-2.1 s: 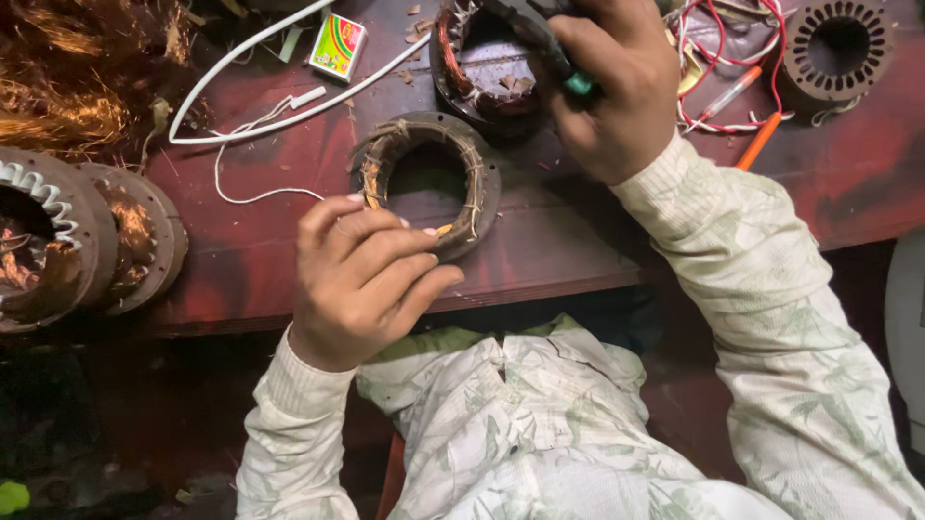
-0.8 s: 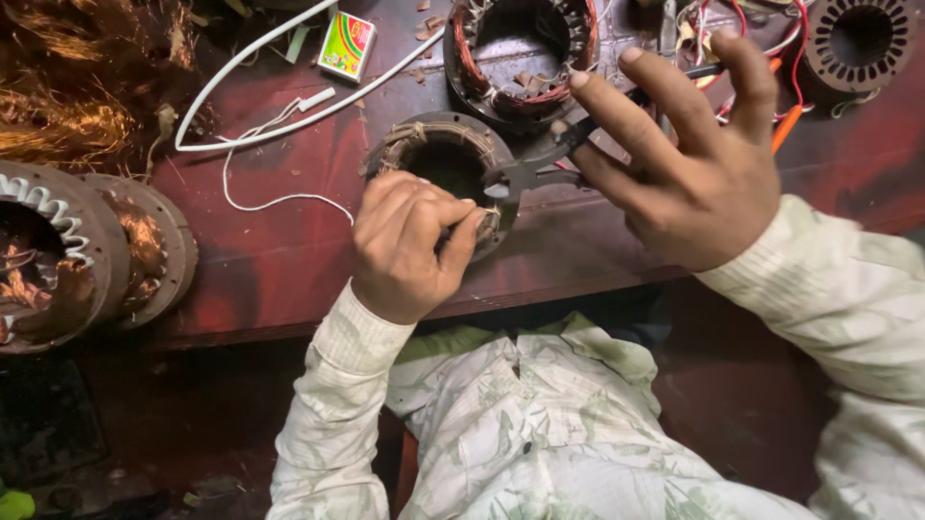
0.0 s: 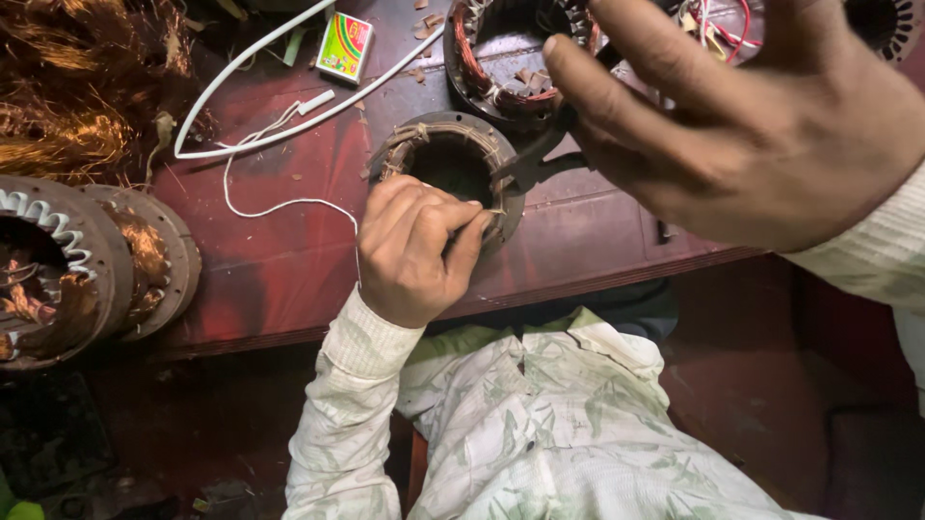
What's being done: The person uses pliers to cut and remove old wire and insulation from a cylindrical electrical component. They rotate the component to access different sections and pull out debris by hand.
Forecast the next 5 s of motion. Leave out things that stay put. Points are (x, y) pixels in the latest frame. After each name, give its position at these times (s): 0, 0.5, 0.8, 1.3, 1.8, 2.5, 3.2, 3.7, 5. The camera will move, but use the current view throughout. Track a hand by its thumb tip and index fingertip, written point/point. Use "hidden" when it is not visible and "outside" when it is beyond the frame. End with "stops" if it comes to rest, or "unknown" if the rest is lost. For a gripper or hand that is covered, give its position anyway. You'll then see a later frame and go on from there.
green-handled cutting pliers: (552, 150) (538, 158) (519, 162) (563, 160) (572, 200) (567, 191) (568, 193) (571, 203) (561, 215)
left hand: (486, 210)/(466, 215) (487, 212)/(468, 215) (485, 209)/(468, 214) (488, 209)/(467, 214) (492, 212)/(464, 215) (496, 220)/(465, 214) (499, 218)/(468, 216) (494, 236)/(478, 238) (495, 231)/(456, 229)
right hand: (619, 151)/(608, 84) (606, 141)/(590, 60) (624, 103)/(599, 59) (647, 135)/(633, 118) (657, 197)/(633, 170) (646, 195)/(627, 163) (653, 197)/(629, 160) (643, 211)/(631, 171) (641, 258)/(667, 213)

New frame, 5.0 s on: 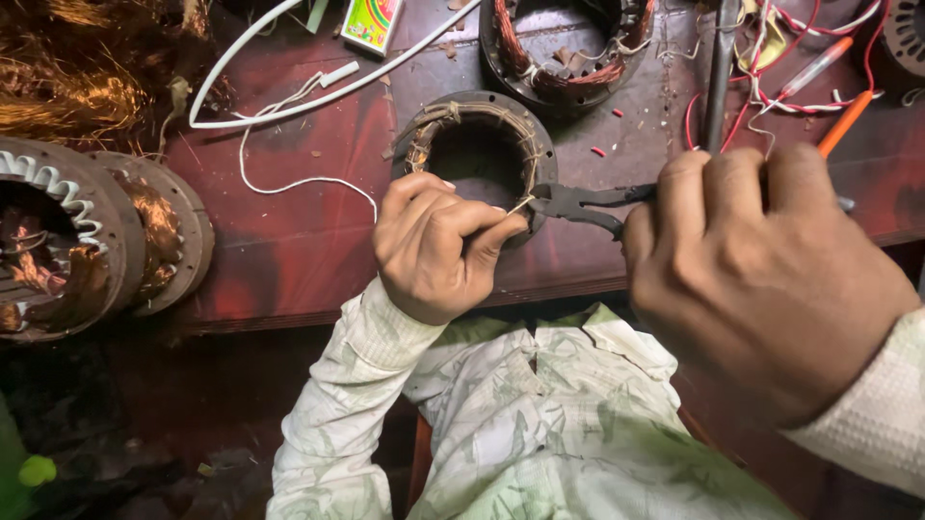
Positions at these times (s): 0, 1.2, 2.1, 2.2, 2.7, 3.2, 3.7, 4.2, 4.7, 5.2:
green-handled cutting pliers: (598, 207) (859, 55) (638, 117) (629, 149) (580, 179) (636, 22) (594, 55) (616, 27) (602, 38) (597, 41)
small stator with string-tied copper windings: (474, 163) (474, 170) (468, 169) (468, 169) (455, 179) (466, 185) (470, 187) (475, 181) (480, 174) (479, 182)
left hand: (527, 220)/(486, 216) (513, 209)/(507, 182) (513, 177)/(480, 164) (511, 179)/(477, 165) (506, 179)/(474, 166) (483, 153)/(515, 142) (493, 187)/(498, 178) (492, 244)/(488, 196) (494, 264)/(468, 213) (497, 199)/(508, 185)
right hand: (682, 259)/(717, 212) (807, 87)/(812, 26) (686, 144)/(668, 108) (681, 164)/(657, 121) (661, 191)/(641, 167) (668, 58)/(664, 34) (656, 96)/(639, 63) (670, 84)/(649, 49) (659, 90)/(637, 54) (648, 89)/(637, 57)

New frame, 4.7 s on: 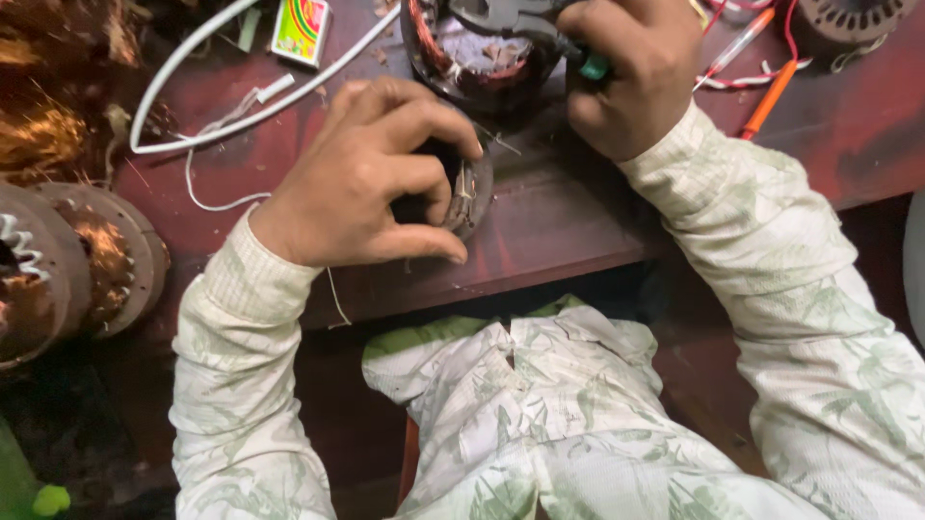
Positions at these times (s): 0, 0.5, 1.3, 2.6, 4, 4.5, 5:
green-handled cutting pliers: (538, 23) (532, 27) (514, 27) (552, 76) (548, 130) (536, 127) outside
left hand: (454, 261)/(420, 214) (448, 196)/(455, 182) (468, 242)/(427, 215) (425, 146)/(424, 130) (432, 164)/(427, 150) (430, 158)/(423, 140) (425, 147)/(427, 80)
right hand: (603, 69)/(573, 36) (591, 70)/(573, 39) (578, 80)/(558, 44) (612, 83)/(594, 47) (609, 135)/(581, 101) (614, 146)/(594, 112) (641, 56)/outside

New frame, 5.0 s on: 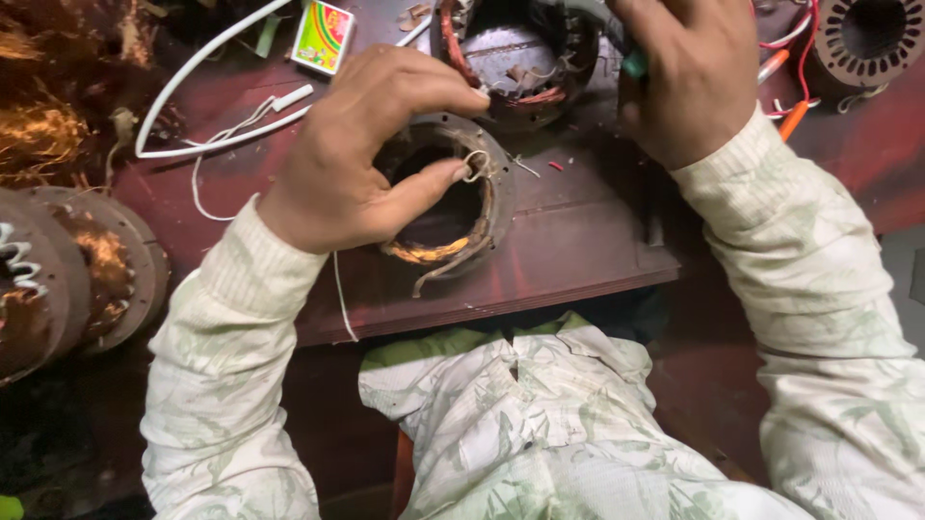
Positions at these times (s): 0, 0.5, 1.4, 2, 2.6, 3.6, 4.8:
green-handled cutting pliers: (600, 20) (564, 142) (554, 136) (603, 73) (571, 96) (556, 89) (574, 72)
small stator with string-tied copper windings: (441, 194) (436, 195) (438, 200) (444, 201) (451, 200) (446, 208) (425, 208)
left hand: (450, 167)/(460, 104) (458, 181)/(462, 138) (455, 181)/(468, 142) (459, 222)/(495, 193) (458, 215)/(476, 215) (457, 218)/(475, 220) (416, 161)/(420, 143)
right hand: (655, 80)/(625, 21) (614, 117)/(584, 94) (619, 131)/(616, 102) (653, 82)/(639, 46) (639, 92)/(614, 57) (624, 112)/(602, 61) (625, 97)/(619, 60)

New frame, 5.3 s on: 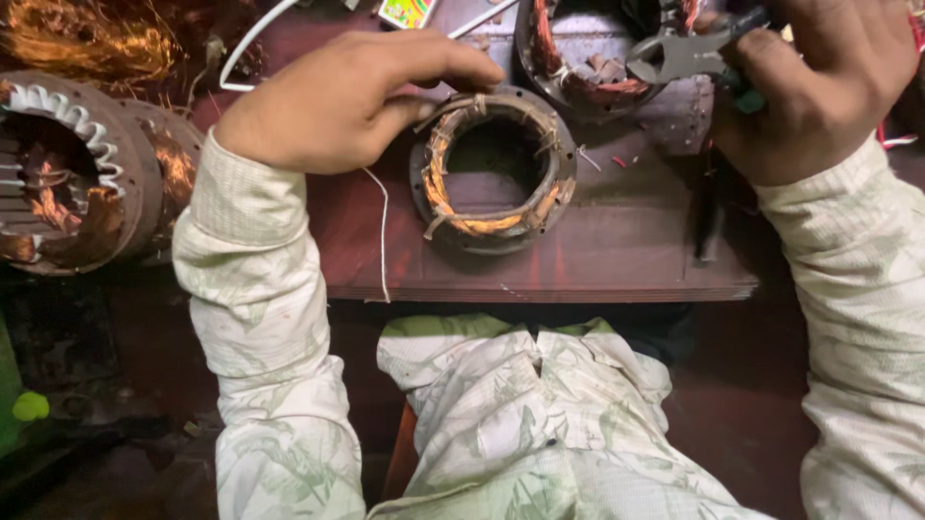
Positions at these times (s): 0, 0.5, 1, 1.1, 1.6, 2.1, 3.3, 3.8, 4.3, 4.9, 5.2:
green-handled cutting pliers: (711, 52) (689, 43) (698, 33) (696, 32) (703, 30) (701, 36) (702, 36) (710, 31) (677, 64) (656, 79) (690, 64)
small stator with string-tied copper windings: (493, 169) (511, 169) (551, 183) (566, 188) (589, 196) (596, 197) (542, 207) (552, 209) (512, 179) (527, 171) (522, 175)
left hand: (431, 114)/(495, 69) (446, 226)/(453, 170) (526, 254)/(493, 159) (550, 268)/(513, 163) (592, 295)/(592, 87) (572, 303)/(595, 82) (512, 153)/(524, 132) (537, 210)/(527, 126) (521, 135)/(558, 122) (569, 175)/(572, 142) (564, 186)/(561, 165)
right hand: (739, 93)/(762, 67) (752, 96)/(762, 65) (768, 94)/(762, 62) (771, 94)/(762, 62) (775, 99)/(762, 58) (775, 104)/(761, 60) (774, 98)/(758, 60) (765, 105)/(756, 69) (752, 109)/(738, 65) (751, 110)/(730, 75) (759, 102)/(748, 62)

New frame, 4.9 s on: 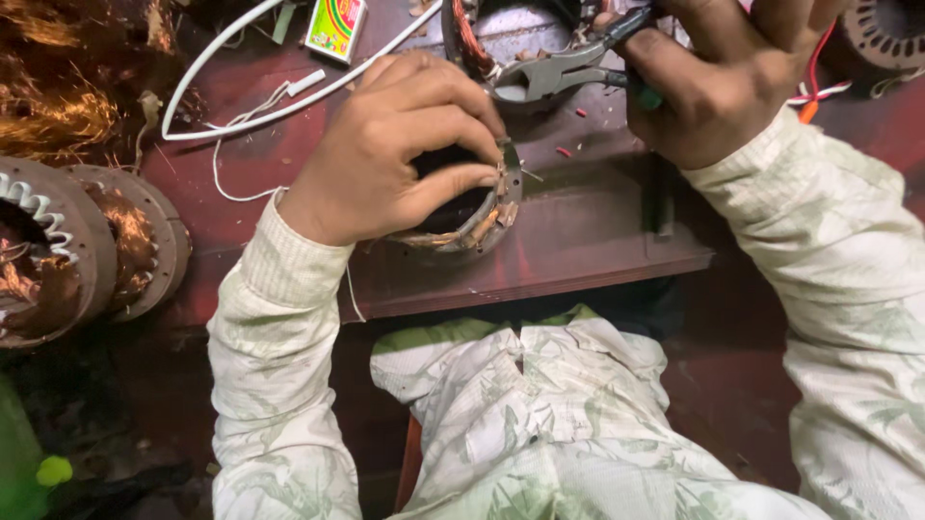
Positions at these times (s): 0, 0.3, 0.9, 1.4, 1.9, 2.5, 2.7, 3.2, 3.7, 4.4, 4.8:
green-handled cutting pliers: (581, 66) (612, 47) (572, 81) (577, 67) (575, 75) (573, 72) (573, 68) (569, 66) (570, 72) (575, 73) (568, 112)
left hand: (495, 183)/(490, 151) (492, 194)/(484, 174) (472, 140)/(450, 133) (476, 171)/(484, 152) (483, 157)/(488, 137) (480, 159)/(485, 139) (474, 150)/(485, 134) (473, 147)/(480, 135) (484, 164)/(487, 155) (471, 150)/(471, 132) (476, 149)/(478, 126)
right hand: (681, 85)/(650, 54) (689, 75)/(667, 38) (661, 94)/(619, 38) (650, 84)/(628, 29) (614, 91)/(614, 35) (624, 95)/(617, 39) (635, 88)/(619, 39) (646, 88)/(614, 36) (640, 95)/(618, 47) (618, 100)/(617, 42) (628, 124)/(626, 73)

